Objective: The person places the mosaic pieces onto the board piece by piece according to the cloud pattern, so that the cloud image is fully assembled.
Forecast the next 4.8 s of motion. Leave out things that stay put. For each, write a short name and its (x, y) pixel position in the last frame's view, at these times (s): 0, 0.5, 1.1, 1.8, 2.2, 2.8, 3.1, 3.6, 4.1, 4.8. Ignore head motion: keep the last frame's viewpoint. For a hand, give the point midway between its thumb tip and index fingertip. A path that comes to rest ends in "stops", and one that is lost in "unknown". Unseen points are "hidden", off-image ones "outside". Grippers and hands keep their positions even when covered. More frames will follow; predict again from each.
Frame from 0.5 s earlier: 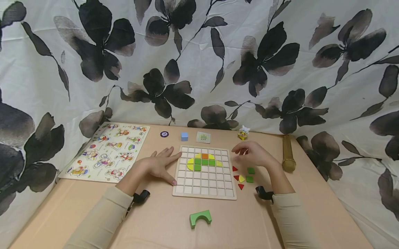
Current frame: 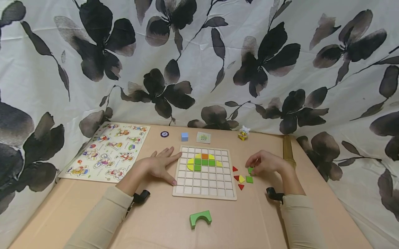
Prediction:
green square tile: (251, 170) (251, 166) (244, 165) (217, 160) (207, 165) (205, 168) stops
green square tile: (249, 179) (249, 179) (249, 179) (249, 179) (249, 179) (249, 179) (249, 179) (249, 179) (248, 177) (242, 165)
right hand: (248, 171) (248, 168) (244, 164) (219, 161) (207, 167) (205, 170) (217, 163) (246, 173) (247, 178) (239, 166)

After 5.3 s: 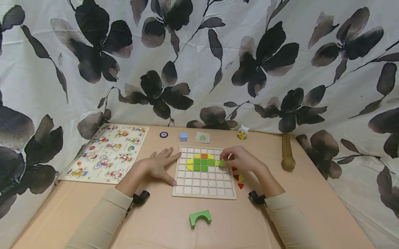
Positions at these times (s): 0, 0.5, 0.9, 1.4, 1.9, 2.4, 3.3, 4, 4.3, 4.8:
green square tile: (222, 163) (211, 167) stops
yellow quarter-circle tile: (241, 178) (241, 178) (241, 178) (241, 178) (241, 178) (240, 177) (228, 164) (217, 167) stops
right hand: (221, 164) (210, 169) (209, 170) (218, 164) (238, 172) (240, 179) (229, 165) (217, 170) (215, 167) (216, 165)

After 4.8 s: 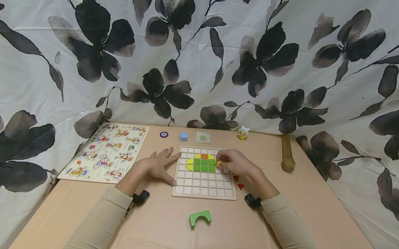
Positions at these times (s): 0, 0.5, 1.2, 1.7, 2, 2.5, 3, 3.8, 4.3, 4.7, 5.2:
red triangle tile: (234, 169) (234, 169) (234, 169) (234, 169) (233, 169) (234, 167) (204, 169) (196, 176) stops
right hand: (217, 165) (218, 170) (219, 171) (235, 166) (233, 171) (232, 168) (203, 172) (194, 179) (209, 169) (232, 170) (235, 179)

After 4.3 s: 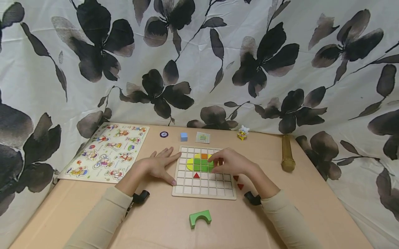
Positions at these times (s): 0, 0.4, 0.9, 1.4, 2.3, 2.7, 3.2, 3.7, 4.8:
red triangle tile: (236, 178) (236, 178) (236, 177) (238, 171) (223, 164) (204, 175) stops
red triangle tile: (241, 186) (241, 186) (241, 186) (241, 186) (241, 186) (241, 186) (241, 186) (241, 186) (223, 170)
right hand: (209, 168) (232, 170) (236, 179) (237, 175) (222, 168) (203, 177) (205, 177) (235, 180) (223, 174)

